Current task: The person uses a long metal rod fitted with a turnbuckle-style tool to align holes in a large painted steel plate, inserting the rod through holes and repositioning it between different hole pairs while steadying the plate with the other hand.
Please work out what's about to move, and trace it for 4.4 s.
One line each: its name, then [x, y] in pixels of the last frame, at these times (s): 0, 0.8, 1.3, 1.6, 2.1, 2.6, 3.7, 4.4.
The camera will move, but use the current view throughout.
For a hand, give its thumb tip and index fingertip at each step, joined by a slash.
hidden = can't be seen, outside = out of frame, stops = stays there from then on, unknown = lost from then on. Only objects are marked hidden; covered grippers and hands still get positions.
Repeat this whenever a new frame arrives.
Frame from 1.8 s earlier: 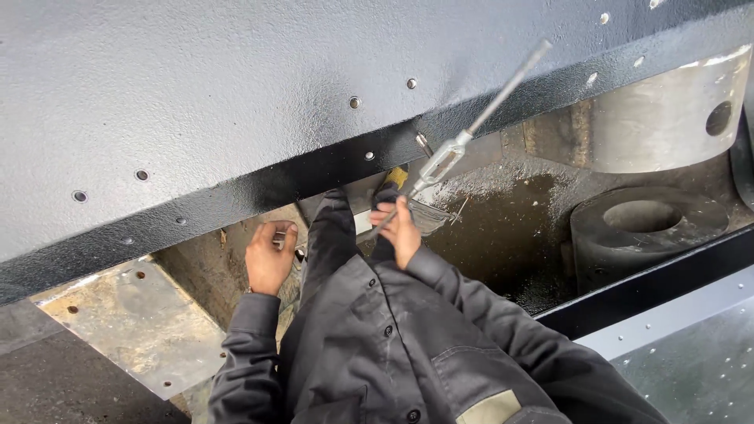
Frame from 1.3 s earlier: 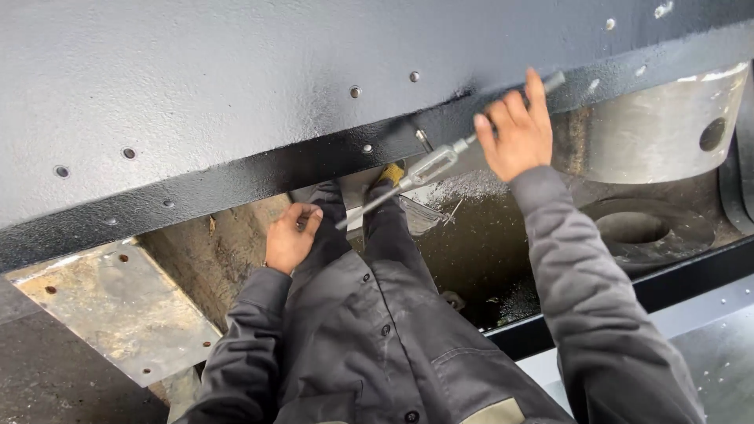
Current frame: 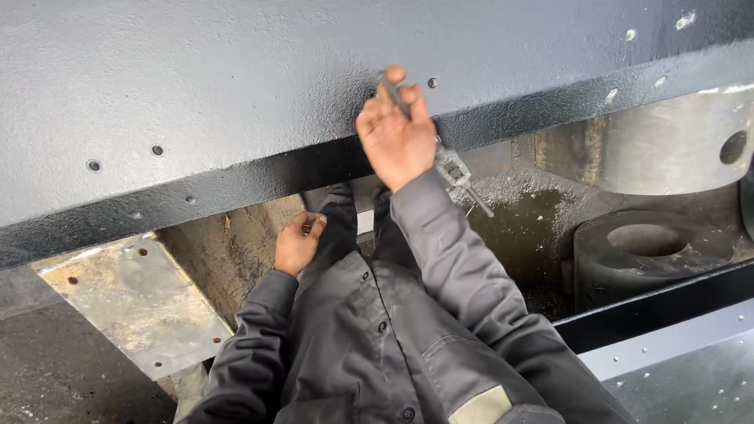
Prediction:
long metal tap wrench with tap: [450, 167] [452, 181] [428, 158] [441, 166] [438, 161] hidden [436, 198] [488, 203]
left hand: [321, 220]/[317, 219] [322, 219]/[320, 220] [327, 217]/[325, 217] [322, 217]/[319, 218] [364, 170]/[362, 164] [456, 142]/[466, 121] [383, 214]/[378, 211] [414, 213]/[434, 195]
right hand: [414, 84]/[408, 95] [371, 202]/[373, 195] [407, 159]/[413, 132] [489, 168]/[473, 180] [379, 210]/[384, 198] [410, 177]/[427, 140] [434, 188]/[435, 166] [488, 205]/[446, 177]

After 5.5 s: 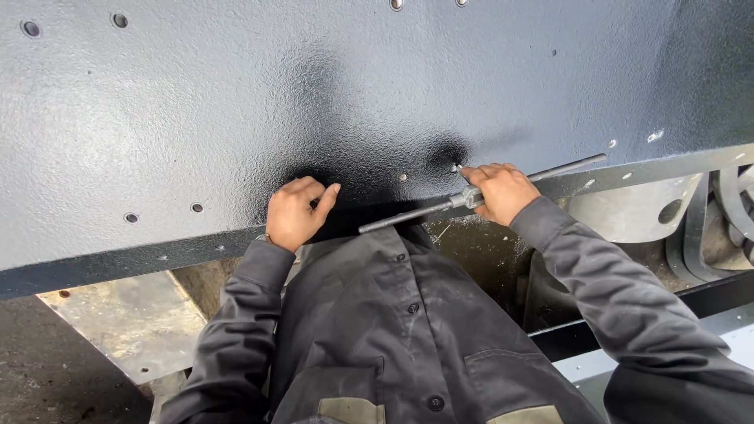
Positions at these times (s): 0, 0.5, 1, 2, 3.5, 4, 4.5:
long metal tap wrench with tap: [474, 197] [480, 192] [479, 172] [488, 176] [482, 153] [479, 161] [478, 170]
left hand: [337, 187]/[321, 200] [325, 179]/[311, 191] [322, 185]/[311, 198] [436, 244]/[428, 244] [261, 205]/[265, 205] [311, 242]/[314, 238] [316, 250]/[321, 248]
right hand: [478, 210]/[465, 167] [486, 205]/[463, 170] [473, 189]/[471, 161] [503, 183]/[480, 155] [515, 219]/[509, 222] [517, 81]/[533, 89] outside

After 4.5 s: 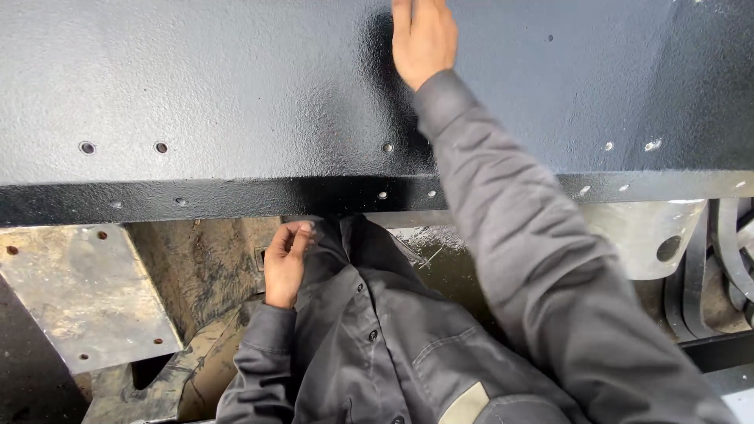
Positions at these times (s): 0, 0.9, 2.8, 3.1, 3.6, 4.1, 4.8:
long metal tap wrench with tap: [465, 166] [462, 178] [431, 153] [436, 169] [435, 154] [445, 128] [444, 105]
left hand: [305, 231]/[311, 231] [315, 242]/[319, 240] outside [467, 333]/[465, 316] [325, 223]/[324, 222] [331, 183]/[329, 181] [374, 67]/[369, 65]
right hand: outside [368, 110]/[381, 99] [434, 232]/[451, 238] [405, 117]/[397, 90] [429, 112]/[443, 104] [450, 161]/[464, 175] [426, 103]/[409, 135]

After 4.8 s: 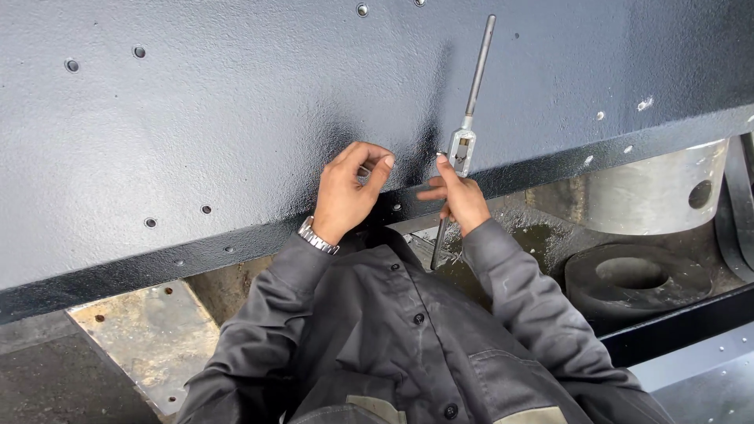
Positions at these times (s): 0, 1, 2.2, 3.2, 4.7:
long metal tap wrench with tap: [461, 153] [451, 175] [455, 140] [526, 97] [486, 20]
left hand: [391, 162]/[386, 160] [435, 241]/[432, 233] [464, 122]/[483, 94] [450, 218]/[446, 215] [399, 170]/[397, 171]
right hand: [443, 159]/[432, 184] [436, 173]/[457, 167] [458, 174]/[462, 166] [503, 98]/[504, 75] [480, 30]/[475, 26]

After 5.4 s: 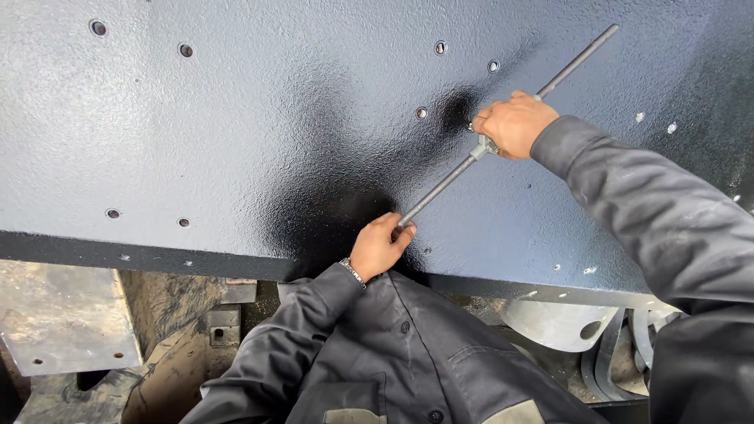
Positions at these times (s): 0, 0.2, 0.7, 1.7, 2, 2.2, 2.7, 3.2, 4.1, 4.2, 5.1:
long metal tap wrench with tap: [504, 128] [507, 131] [496, 139] [483, 160] [493, 139] [512, 162] [486, 148] [501, 166] [501, 141] [495, 136] [494, 149]
left hand: [413, 229]/[404, 229] [411, 254]/[408, 251] [430, 232]/[428, 228] [353, 201]/[346, 179] [361, 199]/[354, 179] [367, 205]/[361, 183] [359, 200]/[352, 179] [359, 202]/[354, 181] [361, 195]/[354, 172] stops
right hand: [502, 152]/[486, 134] [499, 143]/[493, 139] [471, 144]/[485, 135] [471, 89]/[489, 82] [472, 212]/[459, 226] [474, 83]/[425, 78] [501, 223]/[489, 237] [458, 56]/[470, 48] [406, 138]/[389, 151] [442, 221]/[438, 232] [490, 140]/[497, 134]

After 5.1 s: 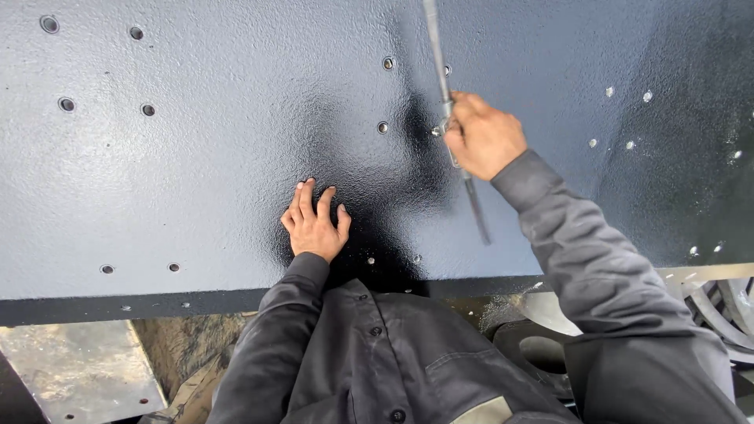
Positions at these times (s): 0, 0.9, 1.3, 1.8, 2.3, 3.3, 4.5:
long metal tap wrench with tap: [456, 139] [454, 135] [455, 133] [461, 125] [492, 99] [465, 61] [491, 71]
right hand: [450, 131]/[456, 124] [436, 142]/[453, 128] [450, 150]/[447, 149] [438, 147]/[456, 137] [488, 101]/[463, 82] [463, 92]/[461, 69] [467, 77]/[483, 86]

